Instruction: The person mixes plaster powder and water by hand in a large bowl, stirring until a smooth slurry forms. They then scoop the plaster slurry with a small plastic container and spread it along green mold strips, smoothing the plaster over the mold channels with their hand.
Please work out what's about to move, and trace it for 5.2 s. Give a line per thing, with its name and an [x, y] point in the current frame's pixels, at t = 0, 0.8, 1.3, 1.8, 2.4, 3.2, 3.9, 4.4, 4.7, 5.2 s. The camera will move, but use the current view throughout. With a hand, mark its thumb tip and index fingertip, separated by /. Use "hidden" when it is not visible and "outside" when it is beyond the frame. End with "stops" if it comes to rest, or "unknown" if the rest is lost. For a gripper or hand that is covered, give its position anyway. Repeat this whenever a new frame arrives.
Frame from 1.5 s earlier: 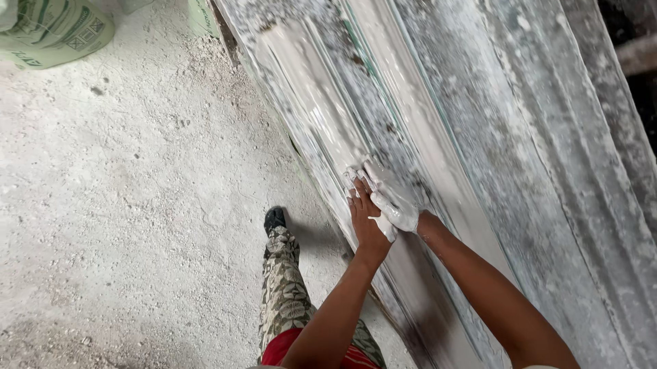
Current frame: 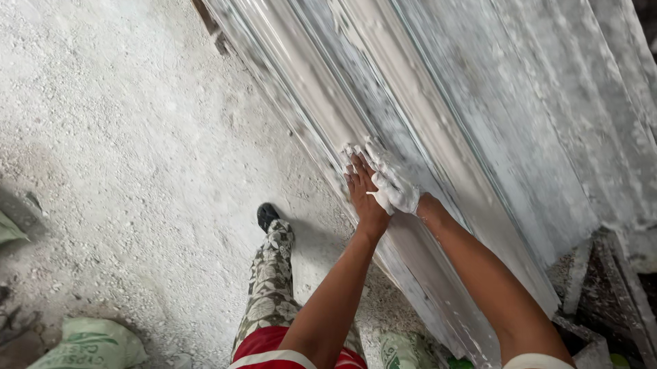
long plaster-coated mold strip: [354, 159] [354, 159] [354, 159] [354, 159] [354, 159] [349, 151] [365, 180] [403, 227] [458, 287] [458, 287]
long plaster-coated mold strip: [436, 144] [436, 144] [436, 144] [436, 144] [436, 144] [436, 144] [436, 144] [436, 144] [436, 144] [379, 92]
left hand: [392, 183]/[363, 155] [457, 309]/[444, 290] outside [403, 336]/[408, 332] [393, 302]/[400, 296] [450, 313]/[460, 301] [444, 298]/[437, 283] [438, 297]/[430, 288] [432, 298]/[424, 285] [490, 258]/[483, 259]
right hand: [377, 177]/[371, 147] [492, 336]/[473, 308] [486, 310]/[484, 316] [481, 237]/[462, 256] [490, 322]/[467, 306] [462, 279]/[464, 272] [456, 276]/[455, 271] [452, 273]/[451, 268] [481, 272]/[470, 277] [508, 244]/[506, 239]

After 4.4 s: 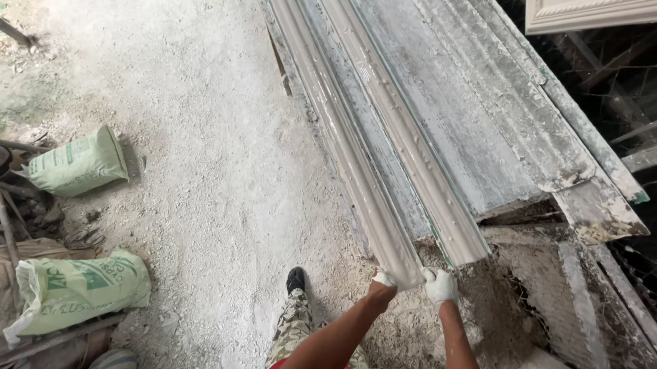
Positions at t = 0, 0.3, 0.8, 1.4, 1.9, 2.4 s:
long plaster-coated mold strip: [402, 133] [402, 133] [401, 130] [407, 147] [406, 148] [387, 120]
left hand: [401, 280]/[398, 275] [389, 270]/[388, 264] [454, 243]/[452, 252] [457, 266]/[456, 264] [456, 266]/[442, 262] [440, 257]/[436, 238]
right hand: [419, 261]/[424, 263] [453, 271]/[446, 282] [478, 239]/[481, 239] [477, 249]/[478, 249] [480, 249]/[479, 256] [446, 368]/[442, 355]

